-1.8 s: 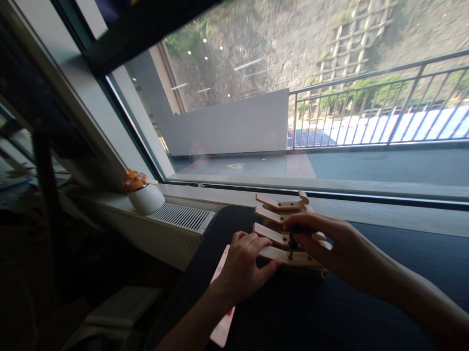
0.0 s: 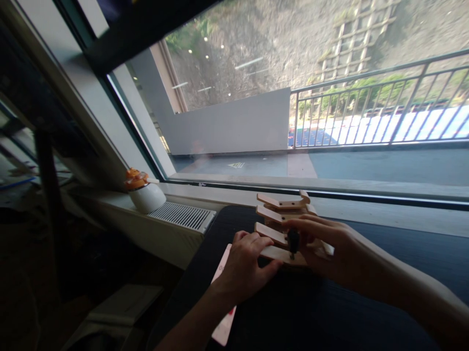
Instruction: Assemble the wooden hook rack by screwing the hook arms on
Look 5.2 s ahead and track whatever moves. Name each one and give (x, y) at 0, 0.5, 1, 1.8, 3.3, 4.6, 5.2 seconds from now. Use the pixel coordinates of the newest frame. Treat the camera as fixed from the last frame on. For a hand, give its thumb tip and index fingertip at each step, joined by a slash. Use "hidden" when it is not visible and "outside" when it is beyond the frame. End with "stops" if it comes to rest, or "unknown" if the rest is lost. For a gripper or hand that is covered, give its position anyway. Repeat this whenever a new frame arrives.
wooden hook rack: (289, 235) (290, 235) (290, 235) (285, 232) (311, 255) (334, 323) (331, 321)
short black-handled screwdriver: (293, 241) (294, 236) (297, 235) (299, 243) (367, 238) (334, 246) (330, 248)
left hand: (277, 262)/(275, 247) (277, 262)/(276, 246) (278, 261)/(275, 245) (261, 243)/(261, 231) (283, 238)/(278, 238) (292, 259)/(295, 250) (296, 271)/(297, 257)
right hand: (302, 246)/(278, 227) (301, 236)/(284, 222) (297, 231)/(282, 218) (308, 246)/(297, 253) (359, 237)/(348, 222) (338, 252)/(324, 252) (336, 251)/(323, 251)

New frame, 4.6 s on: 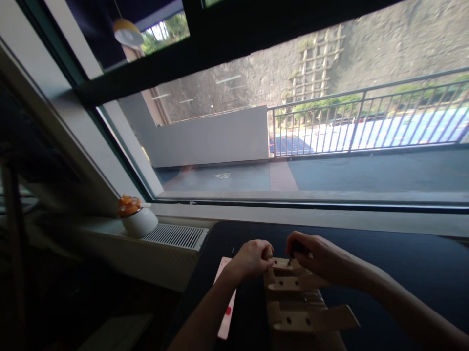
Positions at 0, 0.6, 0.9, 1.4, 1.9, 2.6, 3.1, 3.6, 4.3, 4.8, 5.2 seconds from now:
left hand: (271, 263)/(274, 256) (274, 271)/(275, 261) (267, 267)/(274, 262) (267, 270)/(270, 258) (266, 264)/(266, 262) (265, 264)/(262, 265) stops
right hand: (297, 254)/(289, 255) (296, 254)/(289, 254) (295, 251)/(287, 252) (300, 249)/(289, 250) (292, 251)/(293, 253) (289, 247)/(293, 249) (292, 248)/(294, 250) (290, 247)/(290, 250) (292, 246)/(292, 251) (296, 251)/(290, 253) (287, 246)/(296, 249)

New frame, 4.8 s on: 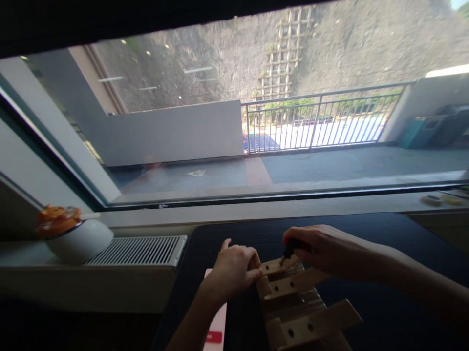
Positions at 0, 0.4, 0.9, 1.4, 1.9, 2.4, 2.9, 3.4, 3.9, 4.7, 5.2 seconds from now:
short black-handled screwdriver: (288, 251) (287, 247) (288, 247) (289, 250) (289, 250) (291, 252) (294, 250) (280, 251) (290, 254) (274, 243) (284, 244)
left hand: (262, 270)/(258, 273) (262, 271)/(259, 274) (262, 273)/(259, 274) (262, 272)/(258, 273) (262, 272)/(259, 274) (262, 272)/(259, 273) (262, 271)/(259, 272) (261, 271)/(259, 274) (266, 273)/(264, 257) (266, 277)/(269, 267) (266, 275)/(268, 267)
right hand: (297, 250)/(290, 252) (285, 245)/(294, 247) (289, 244)/(286, 244) (292, 246)/(293, 251) (289, 250)/(295, 250) (298, 250)/(299, 255) (303, 249)/(297, 251) (279, 245)/(282, 248) (295, 254)/(296, 262) (260, 236)/(268, 236) (288, 246)/(287, 248)

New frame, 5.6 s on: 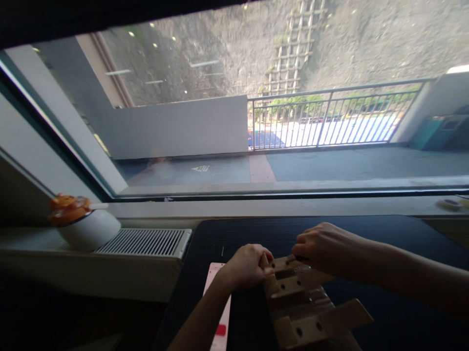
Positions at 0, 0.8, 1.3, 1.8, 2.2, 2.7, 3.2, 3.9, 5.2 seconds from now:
left hand: (272, 274)/(274, 265) (272, 273)/(276, 265) (286, 260)/(278, 271) (283, 257)/(277, 269) stops
right hand: (307, 255)/(307, 265) (305, 253)/(308, 263) (306, 256)/(307, 262) (302, 256)/(301, 255) (306, 253)/(300, 253) (301, 252)/(300, 249) (297, 246)/(299, 243) (303, 249)/(305, 248) (312, 250)/(307, 254)

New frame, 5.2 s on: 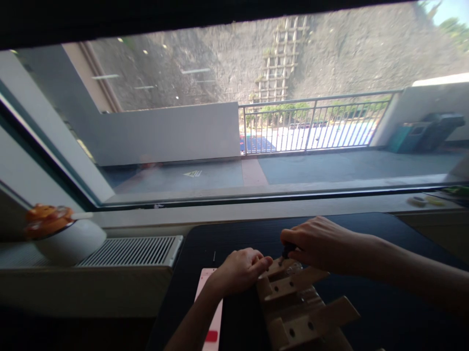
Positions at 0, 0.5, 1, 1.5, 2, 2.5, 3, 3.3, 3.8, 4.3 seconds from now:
left hand: (271, 257)/(265, 270) (271, 258)/(265, 270) (271, 257)/(265, 270) (271, 257)/(265, 270) (271, 258)/(264, 271) (271, 257)/(266, 271) (273, 267)/(266, 257) (270, 270)/(266, 260) (266, 274)/(266, 263) (267, 273)/(266, 262)
right hand: (296, 248)/(293, 251) (292, 249)/(295, 251) (289, 248)/(294, 250) (295, 246)/(294, 253) (300, 243)/(294, 250) (293, 244)/(292, 248) (288, 246)/(291, 247) (297, 250)/(293, 257) (298, 246)/(294, 250) (287, 242)/(290, 242)

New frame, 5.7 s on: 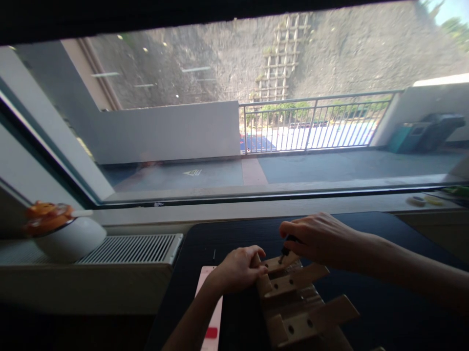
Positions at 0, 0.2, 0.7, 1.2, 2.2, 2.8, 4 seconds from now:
left hand: (267, 270)/(266, 261) (267, 270)/(266, 260) (266, 270)/(266, 261) (267, 270)/(267, 260) (267, 271)/(266, 260) (267, 270)/(266, 261) (266, 254)/(264, 269)
right hand: (290, 241)/(289, 242) (297, 247)/(294, 252) (286, 242)/(289, 244) (288, 246)/(291, 243) (280, 236)/(295, 241) (285, 249)/(287, 249) (288, 250)/(298, 255)

